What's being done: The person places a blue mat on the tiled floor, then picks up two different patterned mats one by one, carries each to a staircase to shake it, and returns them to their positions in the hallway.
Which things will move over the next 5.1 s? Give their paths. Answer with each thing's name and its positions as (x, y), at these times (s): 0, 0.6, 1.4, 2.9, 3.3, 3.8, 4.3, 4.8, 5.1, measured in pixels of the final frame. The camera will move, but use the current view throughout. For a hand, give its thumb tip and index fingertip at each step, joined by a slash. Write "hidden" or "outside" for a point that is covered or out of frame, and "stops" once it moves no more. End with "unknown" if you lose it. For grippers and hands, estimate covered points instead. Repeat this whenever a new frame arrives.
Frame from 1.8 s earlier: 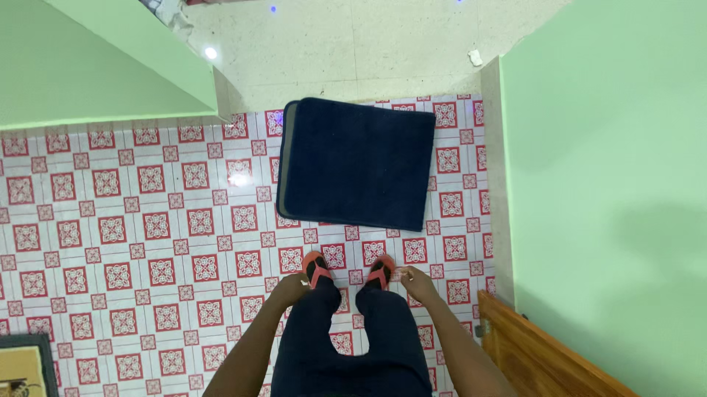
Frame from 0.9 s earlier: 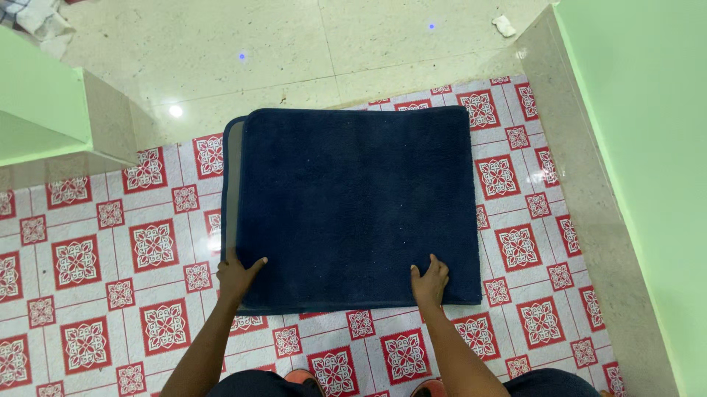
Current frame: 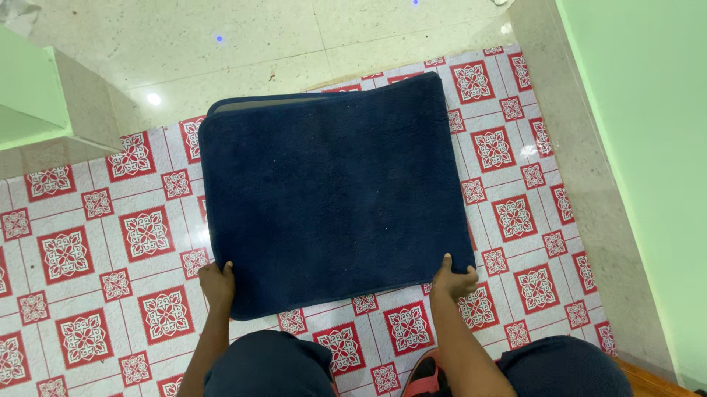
navy blue folded mat: (336, 198) (337, 200) (342, 192) (343, 183) stops
left hand: (232, 257)/(220, 263) (236, 269)/(238, 287) (236, 258)/(231, 256) (311, 276)/(293, 236) (308, 277)/(292, 233) outside/(262, 389) outside unknown
right hand: (447, 257)/(472, 271) (422, 201)/(442, 184) (421, 205)/(442, 182) (384, 196)/(406, 170) (373, 257)/(391, 218) (487, 366)/(490, 328) outside outside (110, 115)/(190, 147)

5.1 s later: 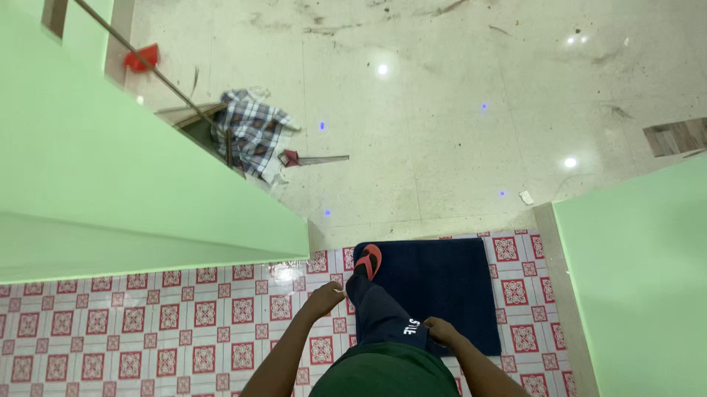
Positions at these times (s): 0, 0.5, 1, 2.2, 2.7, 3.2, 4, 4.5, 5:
left hand: (351, 291)/(344, 284) (320, 178)/(311, 179) (314, 103)/(307, 113) outside outside outside outside outside outside
right hand: (417, 317)/(420, 316) (396, 177)/(400, 179) (418, 78)/(420, 89) outside outside outside outside outside outside

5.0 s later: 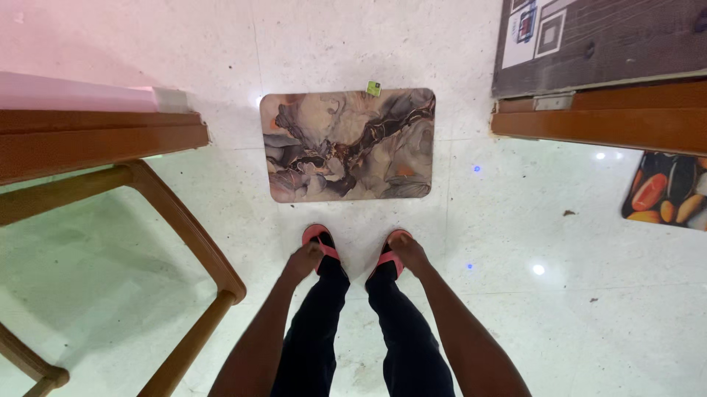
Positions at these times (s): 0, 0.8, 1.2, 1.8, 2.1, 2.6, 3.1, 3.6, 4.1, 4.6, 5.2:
brown marble-patterned mat: (348, 146) (349, 145) (339, 174) (311, 363) outside outside outside outside outside outside outside
left hand: (323, 253)/(321, 254) (282, 195)/(280, 197) (280, 202)/(278, 204) outside outside outside outside outside outside outside outside
right hand: (390, 241)/(395, 237) (416, 189)/(419, 190) (401, 199)/(405, 196) (393, 295)/(402, 290) outside/(349, 384) outside outside outside outside outside outside

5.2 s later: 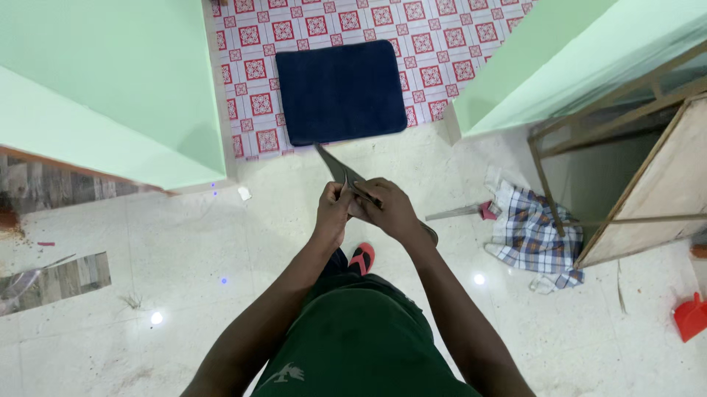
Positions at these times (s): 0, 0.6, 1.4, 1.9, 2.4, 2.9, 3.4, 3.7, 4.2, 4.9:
brown marble-patterned mat: (357, 193) (315, 9) outside outside outside outside outside outside outside outside
left hand: (350, 187)/(348, 192) (318, 13)/(317, 20) outside outside outside outside outside outside outside outside
right hand: (361, 201)/(355, 182) outside outside outside outside outside outside outside outside outside

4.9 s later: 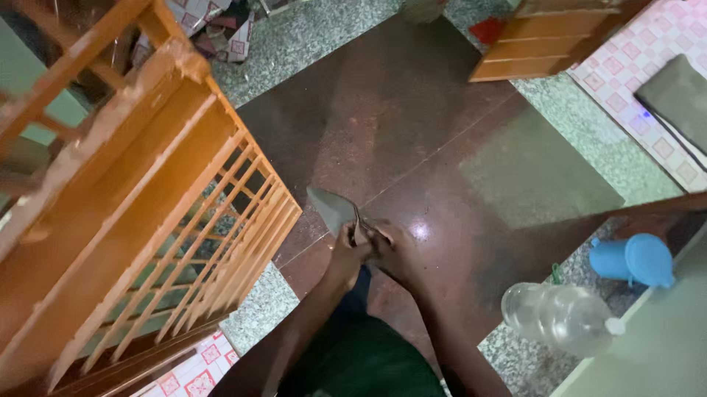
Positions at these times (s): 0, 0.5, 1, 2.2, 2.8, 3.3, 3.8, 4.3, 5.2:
brown marble-patterned mat: (353, 223) (356, 112) (333, 43) outside outside outside outside outside outside
left hand: (372, 243)/(364, 224) (353, 132)/(352, 124) (319, 36)/(325, 40) outside outside outside outside outside outside
right hand: (368, 242)/(365, 222) (353, 107)/(348, 95) (330, 19)/(320, 14) outside outside outside outside outside outside

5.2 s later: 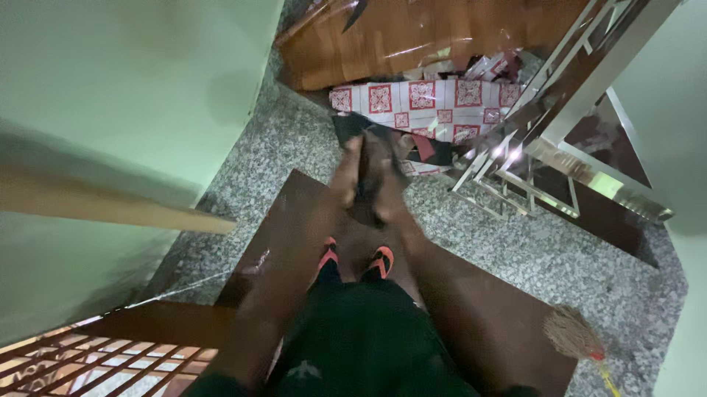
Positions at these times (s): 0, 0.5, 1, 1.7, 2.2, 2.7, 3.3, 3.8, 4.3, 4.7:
brown marble-patterned mat: (370, 171) (372, 173) (354, 190) (354, 138) (387, 184) (375, 185) (381, 167) (371, 161) (378, 165) (396, 136)
left hand: (322, 153)/(333, 155) (304, 140)/(321, 138) (291, 136)/(325, 115) (265, 71)/(300, 73) (310, 169)/(298, 163) (335, 167)/(327, 150) (290, 154)/(297, 159) (296, 143)/(298, 149) (311, 155)/(307, 160) (289, 121)/(291, 130)
right hand: (374, 181)/(378, 165) (417, 174)/(413, 157) (403, 222)/(413, 200) (410, 164)/(410, 155) (400, 170)/(398, 175) (430, 171)/(431, 170) (463, 173)/(468, 172) (449, 156)/(456, 146) (443, 161)/(443, 162) (480, 141)/(482, 142)

